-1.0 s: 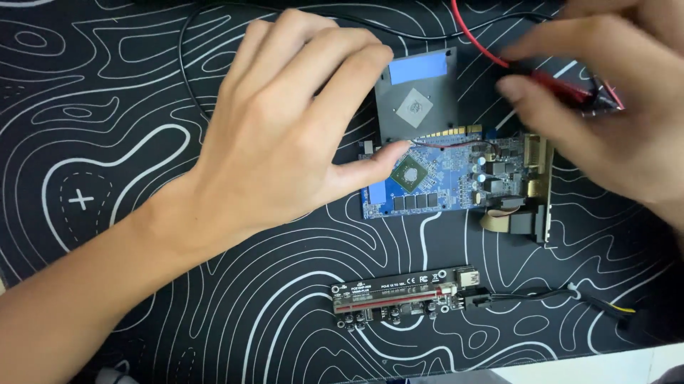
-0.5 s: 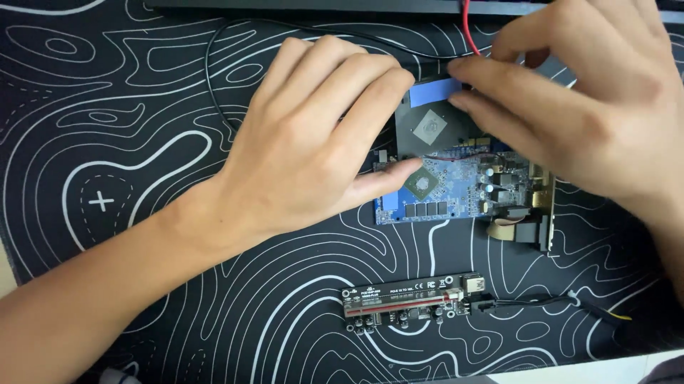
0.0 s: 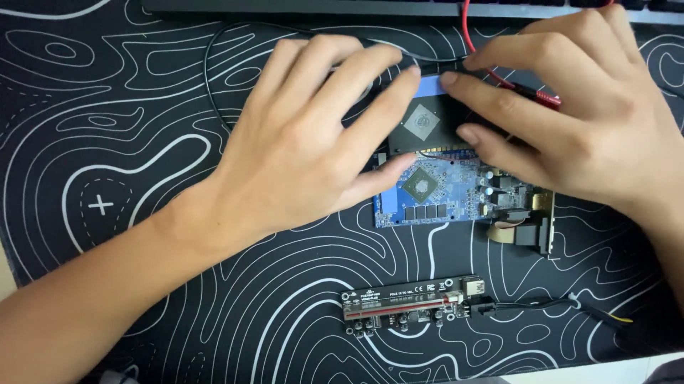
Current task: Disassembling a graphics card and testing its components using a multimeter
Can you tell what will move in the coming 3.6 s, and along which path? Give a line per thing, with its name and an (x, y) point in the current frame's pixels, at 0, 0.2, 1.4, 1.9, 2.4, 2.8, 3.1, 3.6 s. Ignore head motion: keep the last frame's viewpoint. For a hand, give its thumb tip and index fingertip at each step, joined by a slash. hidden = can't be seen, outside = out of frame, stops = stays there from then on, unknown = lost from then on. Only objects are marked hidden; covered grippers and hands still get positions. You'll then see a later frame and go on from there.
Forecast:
black heatsink with blue thermal pad: (425, 115) (425, 115) (432, 106) stops
red multimeter probe: (540, 97) (543, 93) (558, 75) (560, 65) (605, 97) (547, 144) (534, 153) (530, 156)
black multimeter probe: hidden hidden hidden (296, 108) (351, 123) (370, 144) (379, 158) (379, 157)
left hand: (415, 148)/(404, 79) (417, 149)/(402, 87) (418, 142)/(397, 70) (304, 116)/(287, 114) (356, 116)/(355, 108) (375, 160)/(372, 132) (383, 172)/(381, 150) (387, 173)/(380, 151)
right hand: (461, 121)/(450, 79) (447, 148)/(449, 79) (516, 50)/(507, 45) (552, 85)/(571, 83) (636, 93)/(641, 70) (574, 139)/(549, 125) (563, 153)/(544, 129) (555, 156)/(539, 135)

